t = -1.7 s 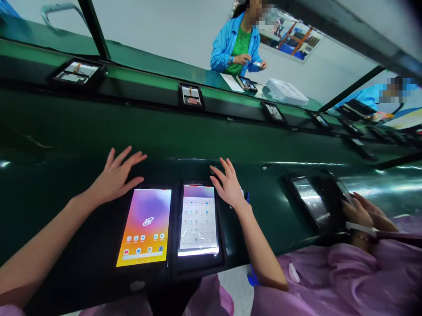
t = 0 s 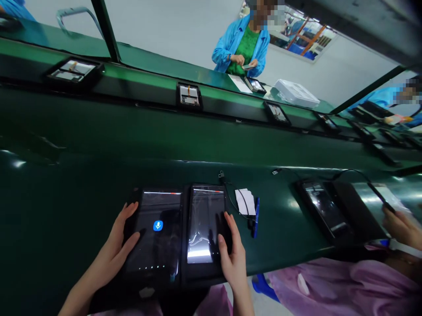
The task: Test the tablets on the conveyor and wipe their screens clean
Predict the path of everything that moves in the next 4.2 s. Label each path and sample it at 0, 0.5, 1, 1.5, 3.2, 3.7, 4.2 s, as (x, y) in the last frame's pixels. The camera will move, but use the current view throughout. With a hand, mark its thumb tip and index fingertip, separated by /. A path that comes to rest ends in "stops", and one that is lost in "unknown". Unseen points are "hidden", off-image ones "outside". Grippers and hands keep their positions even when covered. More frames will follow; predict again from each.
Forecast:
left hand: (136, 229)/(132, 205) (131, 260)/(139, 226) (132, 258)/(141, 228) (145, 266)/(149, 227) (140, 255)/(132, 218) unknown
right hand: (222, 236)/(227, 216) (214, 243)/(215, 222) (211, 241)/(214, 220) (214, 240)/(222, 218) (220, 245)/(233, 222) (230, 242)/(234, 228) (220, 245)/(232, 230)

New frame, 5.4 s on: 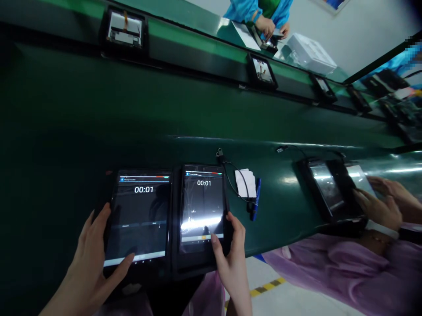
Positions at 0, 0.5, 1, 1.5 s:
left hand: (129, 245)/(106, 209) (129, 249)/(106, 210) (129, 250)/(106, 211) (119, 256)/(100, 214)
right hand: (216, 235)/(229, 214) (215, 234)/(217, 214) (214, 234)/(221, 212) (216, 234)/(227, 212)

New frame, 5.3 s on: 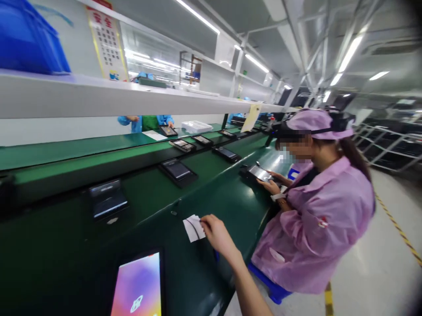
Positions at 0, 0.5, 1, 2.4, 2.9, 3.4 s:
black tablet: (137, 294) (137, 294) outside outside outside outside
black cable with silver USB drive: hidden (131, 237) (82, 291) (130, 259) outside hidden
right hand: (201, 224)/(198, 225) (124, 239)/(129, 242) (141, 241)/(145, 237) (124, 259)/(121, 261) outside (160, 225)/(155, 219)

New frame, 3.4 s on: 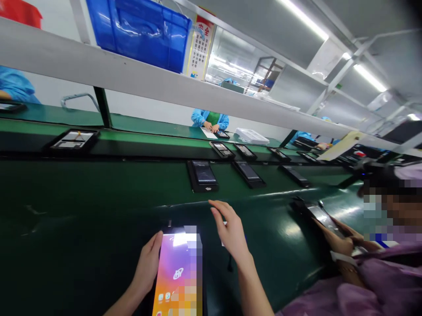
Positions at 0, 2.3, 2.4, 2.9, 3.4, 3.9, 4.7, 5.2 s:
black tablet: (179, 274) (182, 287) stops
white wiping cloth: (224, 239) (186, 225) (177, 241) (189, 225) outside (170, 279) outside (200, 255)
left hand: (166, 233)/(167, 249) outside/(154, 302) outside/(154, 302) outside/(154, 303) outside/(152, 297) outside/(153, 297) outside/(153, 305) outside/(153, 300)
right hand: (213, 211)/(208, 204) (186, 247)/(173, 237) (181, 254)/(166, 243) (188, 243)/(173, 232) outside (171, 301)/(155, 289) outside (203, 265)/(187, 252)

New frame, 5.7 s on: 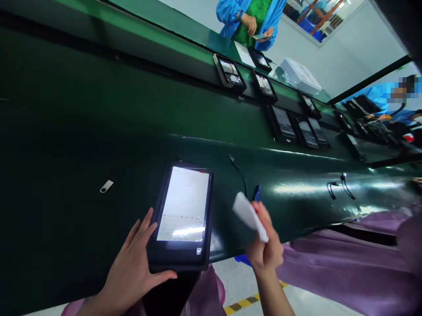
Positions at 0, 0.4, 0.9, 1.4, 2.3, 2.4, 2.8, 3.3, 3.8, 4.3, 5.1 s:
black tablet: (185, 212) (185, 212) (185, 211) (183, 233) (186, 224) (186, 224) (186, 222) (188, 218) (189, 219) stops
white wiping cloth: (249, 216) (231, 184) stops
left hand: (170, 268)/(157, 222) (176, 268)/(159, 225) (154, 207)/(154, 201) unknown
right hand: (253, 229)/(253, 209) (184, 263)/(173, 244) (218, 213)/(208, 210) (217, 219)/(210, 212) (223, 258)/(202, 238) (227, 251)/(207, 234) (227, 230)/(221, 212) (190, 239)/(220, 206) (199, 235)/(221, 207) (187, 246)/(219, 212) (187, 249)/(219, 210)

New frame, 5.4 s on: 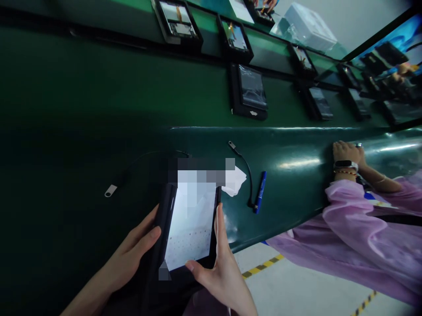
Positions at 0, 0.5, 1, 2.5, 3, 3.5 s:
black tablet: (190, 224) (190, 224) (189, 227) (190, 230) (187, 232) (184, 232)
left hand: (157, 219)/(163, 203) (159, 220)/(164, 202) (164, 227)/(170, 202) (151, 218)/(151, 204) (143, 214)/(143, 205) (143, 211)/(146, 201)
right hand: (189, 256)/(221, 209) (190, 253)/(222, 209) (197, 250)/(223, 209) (227, 226)/(217, 209) (230, 239)/(217, 217) (220, 248)/(223, 221)

